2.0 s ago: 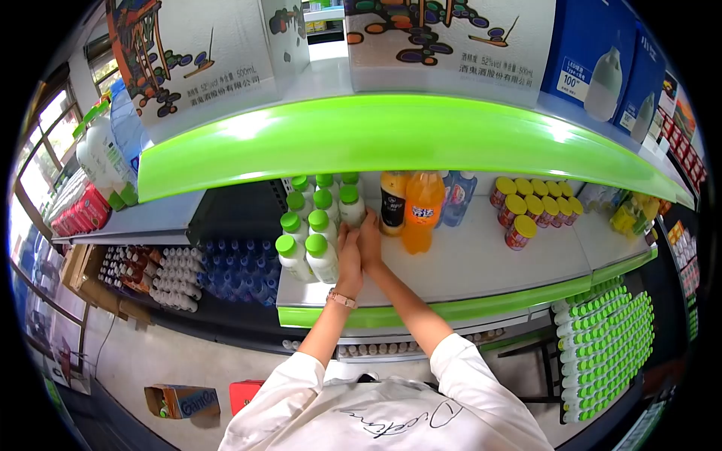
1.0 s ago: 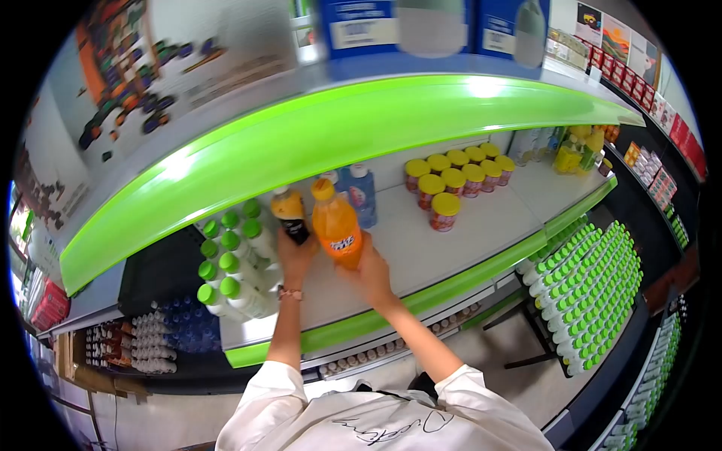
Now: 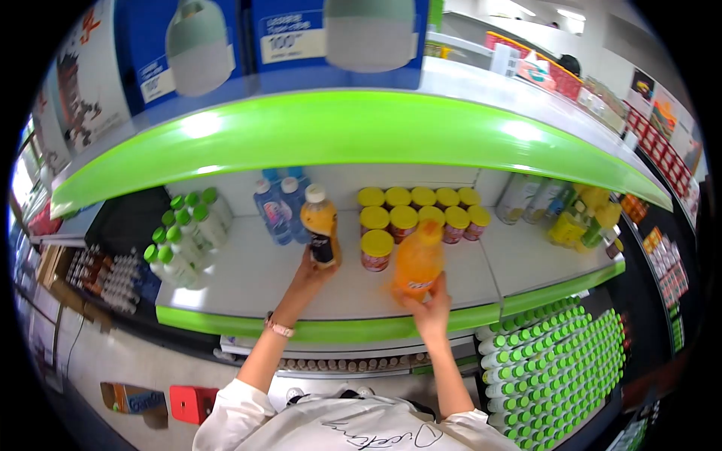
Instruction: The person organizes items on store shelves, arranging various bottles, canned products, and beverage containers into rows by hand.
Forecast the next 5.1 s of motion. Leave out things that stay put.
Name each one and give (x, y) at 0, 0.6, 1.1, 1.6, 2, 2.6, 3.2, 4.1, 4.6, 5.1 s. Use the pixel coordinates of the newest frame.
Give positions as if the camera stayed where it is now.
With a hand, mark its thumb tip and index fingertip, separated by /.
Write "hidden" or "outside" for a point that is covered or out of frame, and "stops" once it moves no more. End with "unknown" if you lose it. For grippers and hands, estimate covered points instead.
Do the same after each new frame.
orange Fanta bottle: (419, 265) (429, 247) (431, 247) (433, 247) (441, 248) (555, 229) (558, 213) (568, 218) stops
black-label juice bottle: (320, 229) (326, 210) (330, 190) (326, 190) (329, 202) (494, 247) (532, 224) (524, 244) stops
pink can with yellow lid: (377, 249) (377, 249) (377, 249) (377, 249) (377, 249) (377, 249) (377, 249) (392, 252) (486, 245) (499, 237)
left hand: (329, 266)/(309, 244) (335, 236)/(336, 231) (342, 212)/(340, 211) (344, 205)/(321, 197) (350, 199)/(329, 190) (510, 271)/(504, 255) (535, 253)/(524, 228) (410, 257)/(388, 231) (494, 258)/(485, 229) (507, 250)/(494, 222)
right hand: (402, 292)/(425, 265) (411, 275)/(434, 251) (411, 277)/(434, 252) (414, 278)/(437, 251) (421, 280)/(441, 251) (535, 252)/(547, 231) (534, 233)/(545, 213) (616, 252)/(626, 253) (607, 244)/(616, 243) (612, 246)/(617, 249)

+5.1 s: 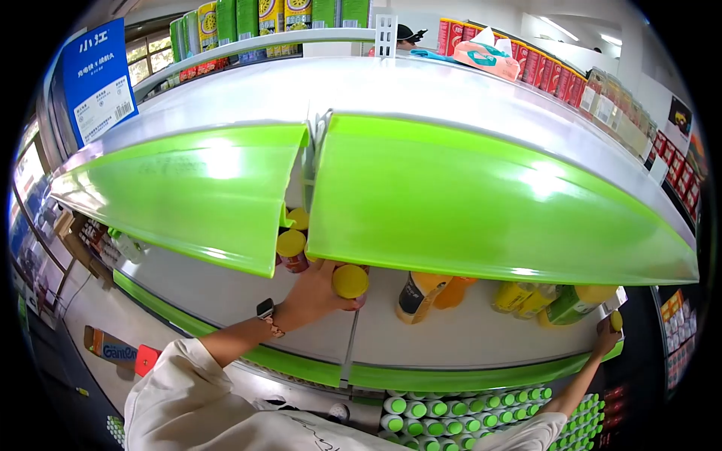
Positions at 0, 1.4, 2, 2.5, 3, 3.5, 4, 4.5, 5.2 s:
pink can with yellow lid: (611, 324) (328, 315) stops
left hand: (358, 305)/(350, 264) (303, 299)/(306, 267) (257, 248)/(258, 230) (274, 324)/(286, 291) (274, 228)/(278, 211) (274, 242)/(282, 233) (288, 245)/(298, 244) (273, 255)/(294, 258) (251, 237)/(256, 226)
right hand: (609, 320)/(616, 324) (315, 324)/(348, 305) (266, 325)/(265, 314) (269, 335)/(268, 323) (269, 329)/(272, 312) (297, 344)/(304, 330) (382, 259)/(380, 258) (382, 262)/(380, 258) (384, 299)/(390, 276)

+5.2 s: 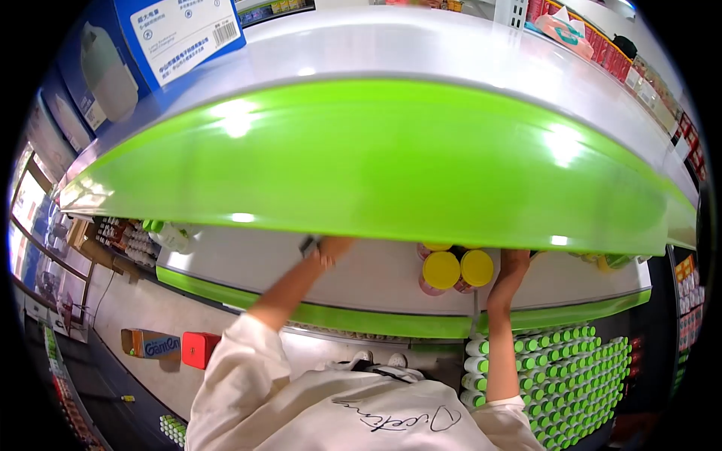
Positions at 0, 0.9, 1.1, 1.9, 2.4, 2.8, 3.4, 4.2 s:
bunch of four blue drink bottles: hidden hidden hidden (268, 210) (268, 210) (268, 210) (268, 210) (251, 237)
pink can with yellow lid: hidden (392, 275) (397, 275) (405, 268) stops
pink can with yellow lid: hidden (391, 239) (392, 243) (406, 230) stops
left hand: (372, 201)/(372, 187) (381, 240)/(377, 219) (375, 240)/(381, 229) (391, 224)/(396, 212) (391, 229)/(395, 216) (377, 231)/(378, 212) (211, 184)/(224, 176) (239, 243)/(250, 210)
right hand: (528, 251)/(520, 229) (506, 243)/(488, 231) (504, 244)/(487, 234) (504, 245)/(485, 234) (504, 244)/(482, 232) (516, 249)/(496, 233) (307, 209)/(313, 190) (232, 248)/(255, 207)

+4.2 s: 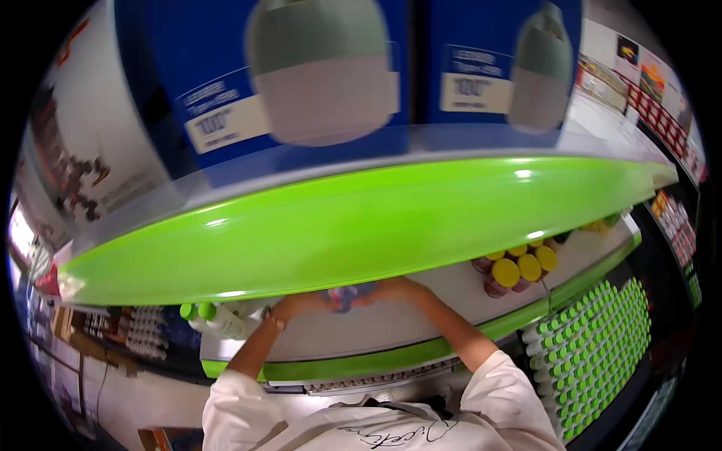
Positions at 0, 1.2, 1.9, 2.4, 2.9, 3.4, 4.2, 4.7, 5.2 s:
bunch of four blue drink bottles: (347, 297) (611, 264) (591, 227) (590, 226) (599, 239) stops
left hand: (334, 307)/(332, 270) (618, 292)/(618, 245) (607, 246)/(590, 210) (608, 249)/(588, 220) (611, 295)/(604, 269) (514, 421)/(509, 401) (513, 431)/(507, 411) (518, 310)/(501, 289) (514, 286)/(496, 267)
right hand: (357, 310)/(353, 263) (614, 294)/(613, 258) (602, 246)/(593, 220) (599, 249)/(594, 224) (655, 276)/(660, 279) unknown

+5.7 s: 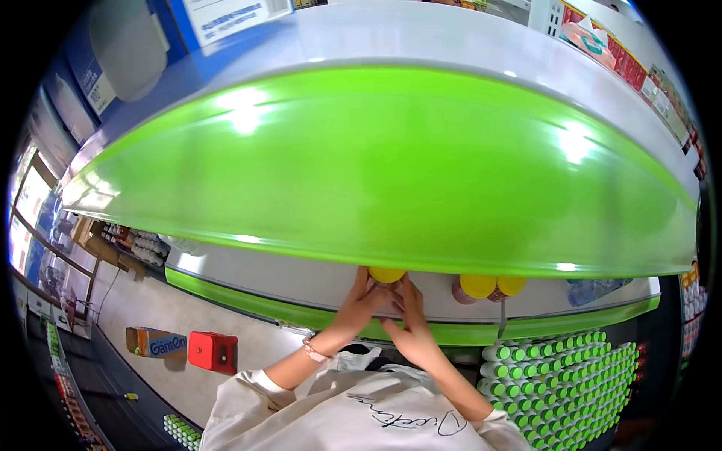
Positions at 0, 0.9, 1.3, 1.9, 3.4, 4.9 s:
pink can with yellow lid: (387, 277) hidden hidden hidden hidden (351, 252)
left hand: (386, 293)/(379, 255) (349, 212)/(356, 207) (421, 258)/(427, 257) (353, 244)/(361, 247) (325, 267)/(342, 259) (320, 241)/(333, 226)
right hand: (384, 320)/(406, 270) (363, 236)/(367, 221) (404, 283)/(412, 272) (366, 250)/(367, 236) (345, 292)/(347, 267) (377, 249)/(377, 233)

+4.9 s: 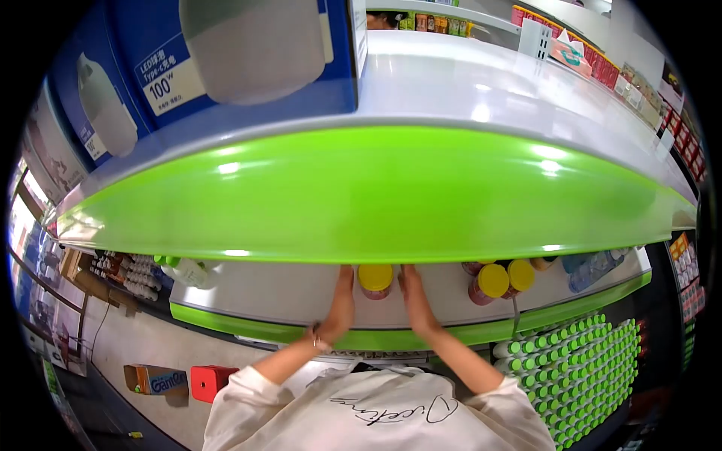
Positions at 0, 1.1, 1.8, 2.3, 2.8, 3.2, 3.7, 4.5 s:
pink can with yellow lid: (490, 283) (497, 285) (410, 303) (369, 304) (372, 304) stops
pink can with yellow lid: hidden hidden (439, 204) (439, 204) (439, 204) (439, 204) (439, 204) (418, 202)
left hand: (349, 263)/(356, 247) (473, 301)/(466, 267) (396, 336)/(385, 290) (356, 334)/(345, 295) (357, 334)/(349, 295) (349, 308)/(362, 277) (427, 205)/(427, 207) (416, 181)/(414, 187)
right hand: (407, 264)/(399, 250) (489, 317)/(512, 292) (424, 350)/(433, 308) (388, 341)/(390, 308) (390, 337)/(394, 309) (516, 434)/(518, 444) (492, 315)/(500, 280) (420, 221)/(425, 196)

